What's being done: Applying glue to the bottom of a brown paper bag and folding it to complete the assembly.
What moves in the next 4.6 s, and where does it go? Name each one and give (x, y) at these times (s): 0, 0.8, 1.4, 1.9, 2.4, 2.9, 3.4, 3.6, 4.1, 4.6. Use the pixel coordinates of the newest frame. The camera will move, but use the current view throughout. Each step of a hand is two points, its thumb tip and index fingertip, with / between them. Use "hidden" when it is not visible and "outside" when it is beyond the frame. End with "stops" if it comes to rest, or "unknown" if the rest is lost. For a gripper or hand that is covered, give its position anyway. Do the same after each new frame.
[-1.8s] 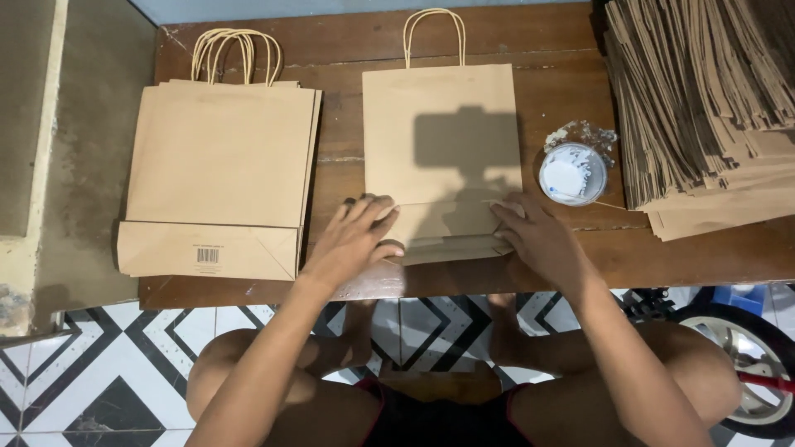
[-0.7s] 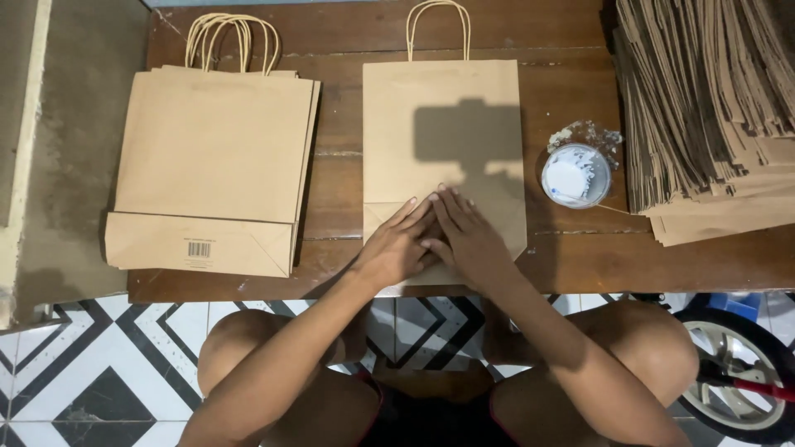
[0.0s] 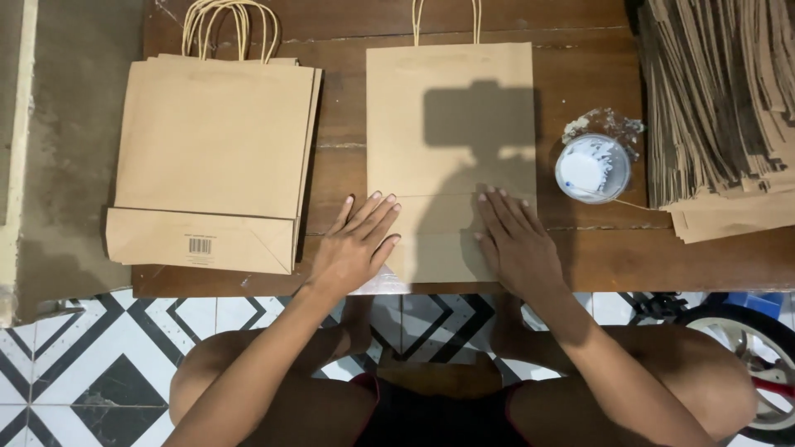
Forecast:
left hand: (398, 237)/(400, 206) (393, 232)/(379, 223) (397, 240)/(397, 226) (398, 237)/(391, 220) (400, 240)/(397, 231) (398, 243)/(401, 231) (454, 258)/(466, 221) stops
right hand: (477, 233)/(479, 194) (478, 230)/(484, 195) (479, 230)/(486, 193) (481, 229)/(486, 193) (481, 228)/(487, 193) (479, 231)/(486, 195) (482, 230)/(489, 193) (484, 230)/(505, 197) (474, 245)/(490, 228) (477, 238)/(510, 211)

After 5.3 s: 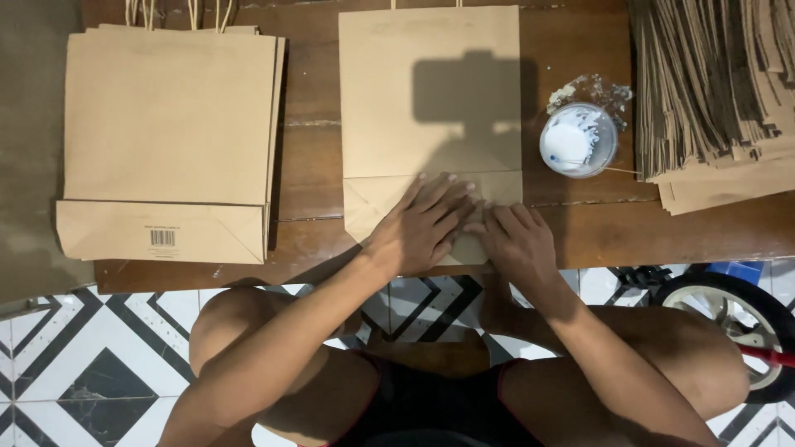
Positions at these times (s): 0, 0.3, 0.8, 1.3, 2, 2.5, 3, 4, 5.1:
left hand: (457, 239)/(467, 206) (459, 239)/(458, 216) (458, 238)/(468, 203) (458, 241)/(464, 207) (390, 247)/(395, 238) (412, 230)/(420, 205) (413, 232)/(413, 212) (462, 242)/(459, 222) (432, 226)/(445, 188)
right hand: (460, 226)/(481, 210) (470, 219)/(500, 200) (468, 219)/(484, 207) (462, 236)/(465, 197) (478, 214)/(472, 203) (486, 214)/(480, 203) (522, 199)/(506, 204) (490, 216)/(486, 223) (520, 218)/(511, 202)

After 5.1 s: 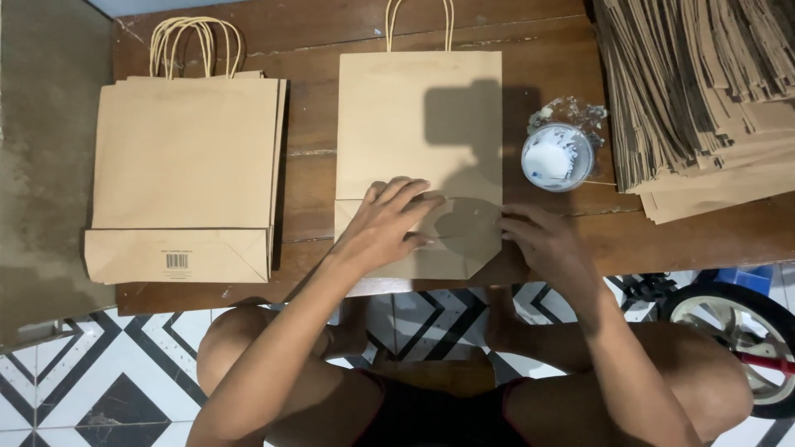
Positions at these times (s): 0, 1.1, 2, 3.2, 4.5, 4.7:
brown paper bag with handles: (420, 164) (396, 154) (389, 159) (400, 159) (395, 154) (395, 153)
left hand: (426, 242)/(437, 205) (424, 259)/(422, 258) (352, 249)/(350, 256) (396, 254)/(394, 259) (401, 229)/(403, 249) (404, 230)/(406, 250)
right hand: (510, 230)/(499, 216) (476, 224)/(468, 198) (446, 218)/(446, 215) (425, 237)/(420, 221) (439, 220)/(446, 212) (446, 224)/(452, 214)

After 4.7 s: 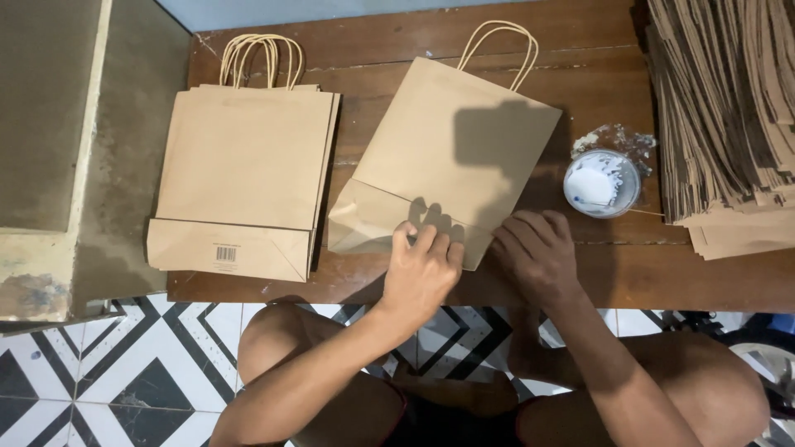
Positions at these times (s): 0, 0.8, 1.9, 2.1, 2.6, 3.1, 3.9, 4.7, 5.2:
brown paper bag with handles: (443, 164) (451, 166) (449, 165) (446, 178) (451, 171) (459, 175) (455, 194) (444, 189) (446, 181)
left hand: (446, 238)/(446, 258) (411, 214)/(408, 209) (384, 210)/(377, 160) (398, 222)/(412, 198) (405, 220)/(400, 221) (416, 227)/(411, 234) (420, 268)/(422, 260) (423, 250)/(421, 257) (415, 246)/(411, 253)
right hand: (486, 236)/(493, 227) (528, 226)/(516, 215) (496, 241)/(479, 215) (494, 233)/(477, 218) (456, 326)/(463, 227) (425, 297)/(431, 265) (440, 272)/(440, 262) (465, 269)/(465, 271) (467, 263)/(468, 265)

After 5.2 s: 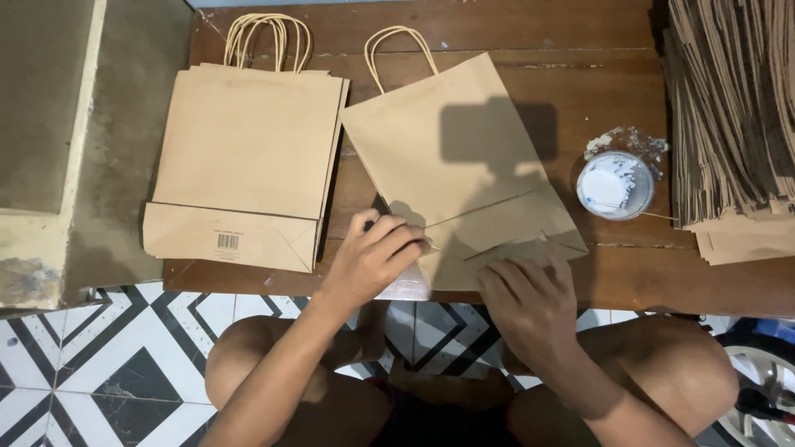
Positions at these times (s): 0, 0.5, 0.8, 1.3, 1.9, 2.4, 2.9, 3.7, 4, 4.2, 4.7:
left hand: (425, 242)/(420, 248) (413, 242)/(418, 229) (418, 232)/(419, 225) (399, 219)/(400, 219) (414, 236)/(412, 223) (412, 242)/(407, 235) (406, 242)/(407, 233) (421, 251)/(408, 226) (415, 255)/(415, 227) (409, 251)/(411, 223) (391, 245)/(415, 235)
right hand: (479, 260)/(479, 262) (490, 272)/(488, 269) (497, 245)/(503, 256) (454, 277)/(448, 272) (428, 274)/(425, 281) (416, 280)/(414, 281) (423, 279)/(415, 277) (423, 297)/(423, 272) (443, 275)/(442, 261) (464, 266)/(470, 251) (471, 274)/(479, 247)

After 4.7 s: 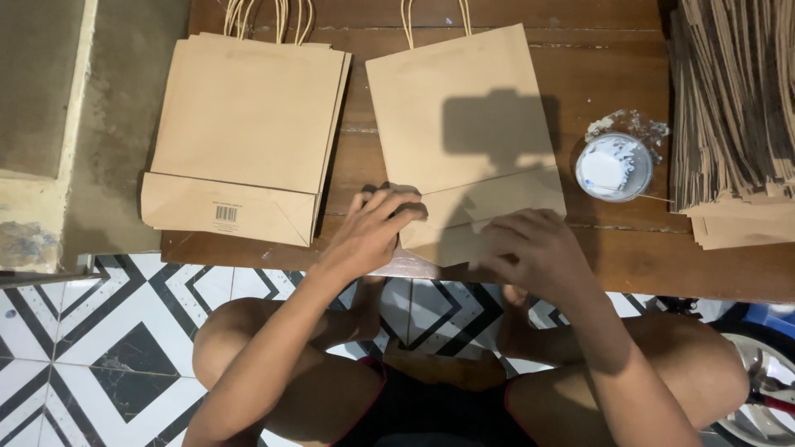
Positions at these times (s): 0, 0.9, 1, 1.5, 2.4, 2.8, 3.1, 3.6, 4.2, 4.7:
brown paper bag with handles: (467, 149) (467, 135) (465, 134) (473, 139) (479, 137) stops
thin wooden glue stick: (646, 196) (646, 196) (646, 196) (646, 196) (655, 169) (628, 170) (645, 162) (656, 156) (509, 205) (476, 213)
left hand: (395, 228)/(419, 219) (422, 199)/(431, 186) (425, 195)/(433, 183) (412, 210)/(430, 199) (455, 222)/(458, 206) (459, 217)/(459, 207) (452, 207)/(451, 209) (455, 205)/(453, 206) (451, 204)/(460, 199) (442, 202)/(456, 198)
right hand: (474, 257)/(483, 231) (515, 230)/(511, 220) (519, 226)/(516, 220) (554, 227)/(560, 205) (661, 174)/(665, 160) (628, 175)/(621, 170) (653, 171)/(652, 154) (686, 162)/(683, 149) (547, 211)/(542, 199) (496, 215)/(489, 205)

